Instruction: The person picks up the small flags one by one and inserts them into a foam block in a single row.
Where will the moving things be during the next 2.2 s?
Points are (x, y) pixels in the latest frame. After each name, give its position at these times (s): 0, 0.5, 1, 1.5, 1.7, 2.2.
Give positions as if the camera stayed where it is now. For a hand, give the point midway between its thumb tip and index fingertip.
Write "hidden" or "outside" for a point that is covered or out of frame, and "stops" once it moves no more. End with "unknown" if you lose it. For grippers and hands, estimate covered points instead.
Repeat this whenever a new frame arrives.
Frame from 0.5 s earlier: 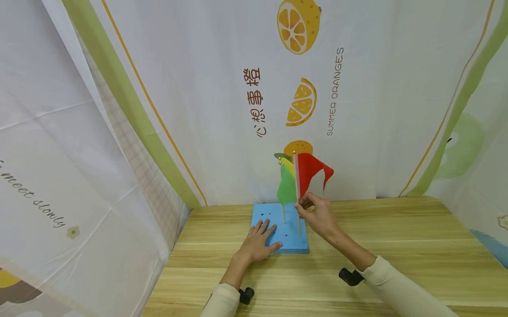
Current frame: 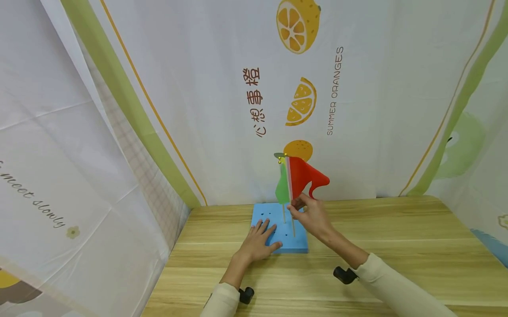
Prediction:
small red flag on a stick: (300, 174) (296, 186) (290, 192) (289, 193) (289, 195) hidden

